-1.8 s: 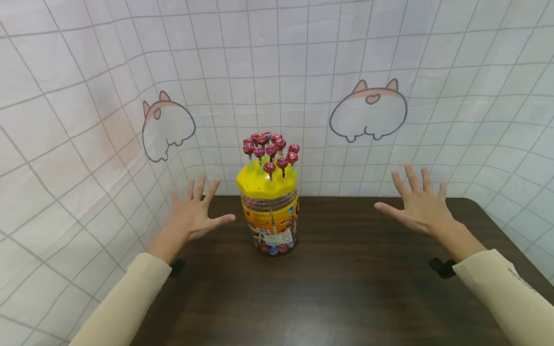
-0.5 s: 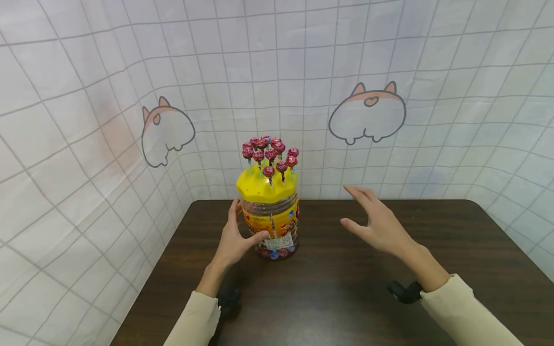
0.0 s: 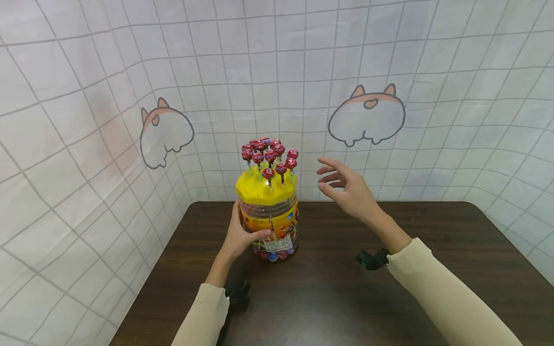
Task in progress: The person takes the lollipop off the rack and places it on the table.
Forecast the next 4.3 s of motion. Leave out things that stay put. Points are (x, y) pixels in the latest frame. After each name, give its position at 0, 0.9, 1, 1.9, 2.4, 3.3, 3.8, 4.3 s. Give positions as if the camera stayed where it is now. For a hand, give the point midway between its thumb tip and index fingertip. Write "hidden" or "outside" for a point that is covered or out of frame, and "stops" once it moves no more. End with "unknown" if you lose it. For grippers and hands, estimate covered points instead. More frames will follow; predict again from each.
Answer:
red lollipop with green stick: (293, 155) (293, 155) (293, 155) (292, 154) (293, 154) (304, 139) (314, 160) (319, 183)
right hand: (316, 172) (291, 157) (291, 157) (291, 157) (291, 157) (302, 143) (311, 163) (315, 185)

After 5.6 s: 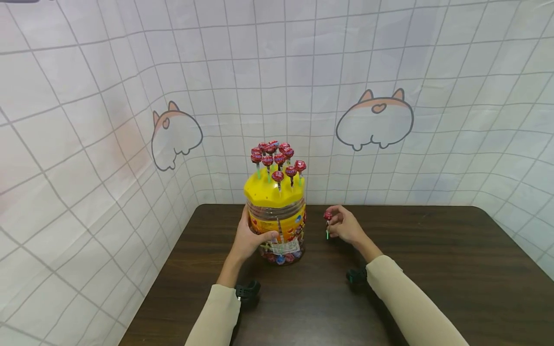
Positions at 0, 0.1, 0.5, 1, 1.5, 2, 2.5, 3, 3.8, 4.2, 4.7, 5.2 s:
red lollipop with green stick: (299, 167) (299, 167) (299, 167) (299, 167) (299, 167) (299, 167) (299, 167) (299, 167) (299, 167) (300, 167) (301, 163) (310, 156)
right hand: (325, 217) (325, 218) (322, 219) (322, 220) (322, 220) (322, 222) (321, 221) (323, 213) (302, 170) (298, 169) (297, 164) (307, 159)

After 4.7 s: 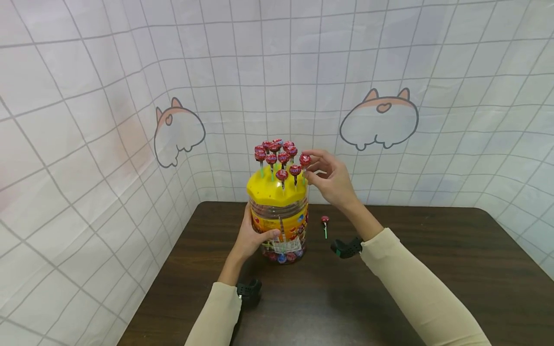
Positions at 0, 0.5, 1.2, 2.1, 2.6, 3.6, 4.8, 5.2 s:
red lollipop with green stick: (305, 161) (314, 155) (326, 177) (336, 204) (335, 216) (334, 218) stops
right hand: (301, 163) (311, 158) (321, 178) (331, 205) (331, 216) stops

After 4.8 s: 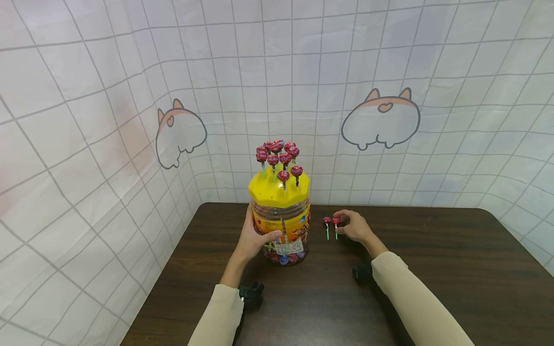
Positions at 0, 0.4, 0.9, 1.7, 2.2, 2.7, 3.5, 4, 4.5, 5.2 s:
dark red lollipop with yellow stick: (297, 172) (297, 172) (297, 172) (296, 170) (311, 160) (328, 178) (340, 202) (344, 212) (343, 219) (344, 219)
right hand: (332, 221) (332, 218) (322, 181) (295, 170) (308, 163) (323, 179) (335, 203) (339, 213) (339, 219) (340, 219)

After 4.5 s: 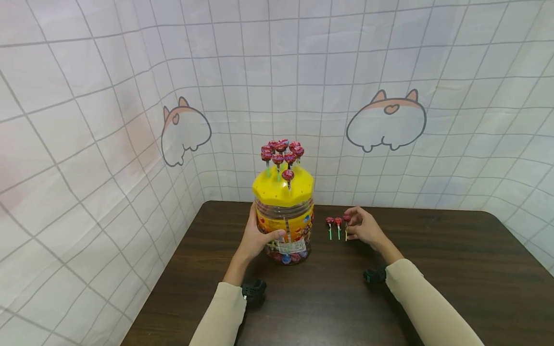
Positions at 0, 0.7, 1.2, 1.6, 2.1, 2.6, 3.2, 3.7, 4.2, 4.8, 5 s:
red lollipop with yellow stick: (288, 176) (288, 176) (288, 176) (288, 176) (288, 176) (288, 176) (288, 176) (288, 176) (295, 164) (326, 179) (336, 184)
right hand: (342, 220) (343, 220) (342, 221) (344, 222) (343, 221) (341, 208) (303, 176) (288, 177) (294, 167) (323, 180) (332, 185)

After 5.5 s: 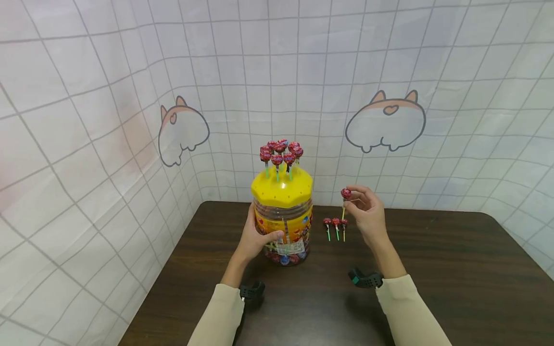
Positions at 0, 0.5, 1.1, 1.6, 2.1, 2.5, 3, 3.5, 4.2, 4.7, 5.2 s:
red lollipop with yellow stick: (346, 194) (356, 202) (358, 216) (360, 223) (357, 222) (355, 222) (354, 225) stops
right hand: (342, 194) (350, 202) (355, 215) (355, 222) (353, 221) (350, 220) (350, 223) (350, 224) (348, 214) (317, 173) (297, 153)

